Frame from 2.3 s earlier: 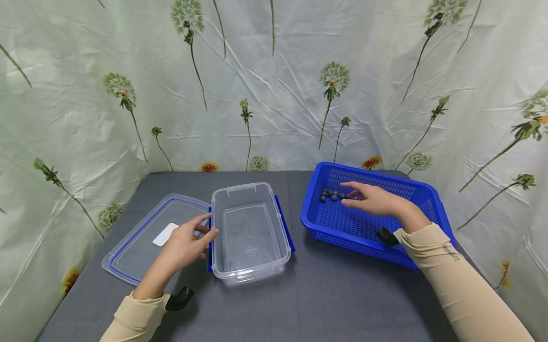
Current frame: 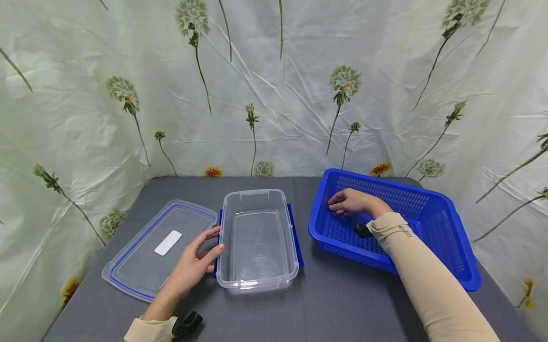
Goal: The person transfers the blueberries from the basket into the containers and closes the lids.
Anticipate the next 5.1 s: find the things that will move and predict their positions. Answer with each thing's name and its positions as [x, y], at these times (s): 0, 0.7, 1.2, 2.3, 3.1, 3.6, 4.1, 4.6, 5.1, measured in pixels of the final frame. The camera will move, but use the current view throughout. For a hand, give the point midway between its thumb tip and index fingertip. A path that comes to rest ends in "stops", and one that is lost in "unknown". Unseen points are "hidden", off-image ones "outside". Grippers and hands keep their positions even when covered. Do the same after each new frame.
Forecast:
blueberry: [329, 207] [328, 211] [330, 209] [299, 187] [266, 200] [253, 205] [243, 211] [238, 221] [238, 221]
right hand: [329, 207] [329, 215] [330, 211] [298, 186] [264, 200] [252, 206] [242, 213] [242, 211] [250, 202]

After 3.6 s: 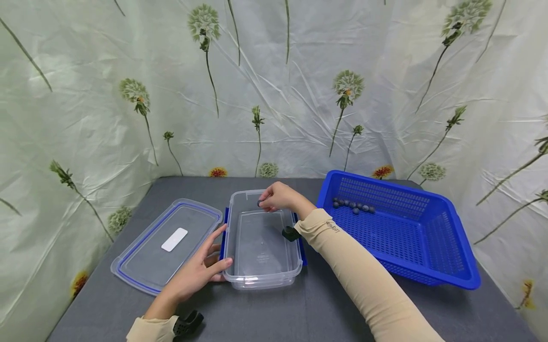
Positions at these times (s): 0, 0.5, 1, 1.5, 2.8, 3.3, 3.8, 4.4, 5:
blueberry: [259, 203] [249, 209] [244, 219] stops
right hand: [257, 205] [247, 211] [247, 210] [255, 201] [292, 182] [311, 180] [331, 185] [335, 199] [333, 204]

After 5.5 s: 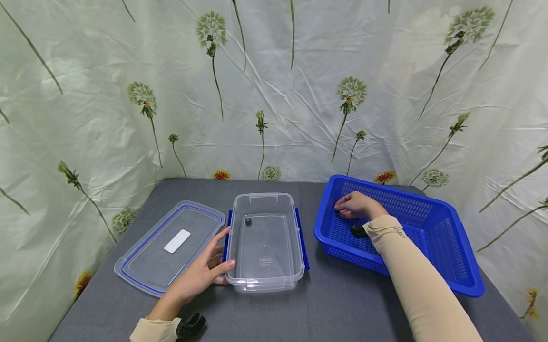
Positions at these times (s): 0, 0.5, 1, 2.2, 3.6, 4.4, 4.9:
blueberry: [337, 210] [335, 210] [335, 210] [335, 202] [327, 182] [304, 183] [287, 189]
right hand: [335, 209] [334, 209] [334, 209] [334, 202] [325, 182] [303, 182] [286, 188]

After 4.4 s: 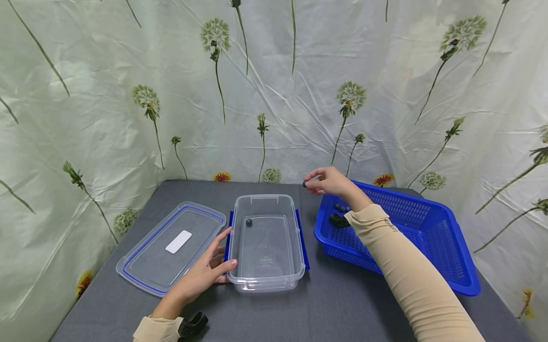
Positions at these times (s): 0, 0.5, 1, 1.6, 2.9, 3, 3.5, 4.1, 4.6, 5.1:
blueberry: [305, 184] [288, 189] [276, 196] [264, 205] [247, 216] stops
right hand: [304, 183] [287, 189] [274, 196] [262, 206] [256, 212] [257, 211] [264, 205] [279, 196] [294, 192] [310, 190]

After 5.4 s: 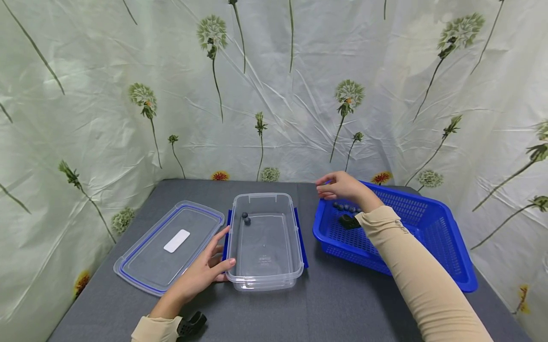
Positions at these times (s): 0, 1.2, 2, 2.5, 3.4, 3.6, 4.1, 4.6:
right hand: [315, 188] [348, 192] [355, 208] stops

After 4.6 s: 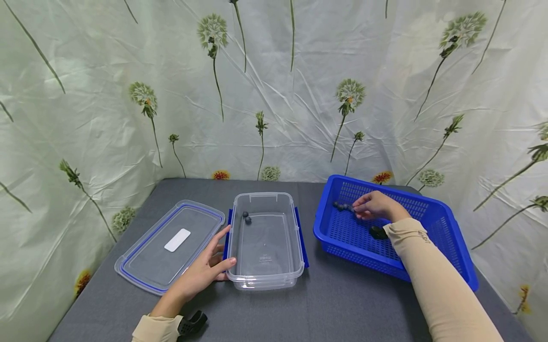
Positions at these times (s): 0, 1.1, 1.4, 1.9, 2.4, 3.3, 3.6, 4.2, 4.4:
blueberry: [353, 209] [342, 196] [337, 192] [325, 188] [310, 187] [282, 194] [274, 199] [264, 205] [261, 208]
right hand: [353, 211] [343, 197] [337, 193] [325, 189] [310, 188] [281, 194] [272, 198] [261, 206] [259, 209]

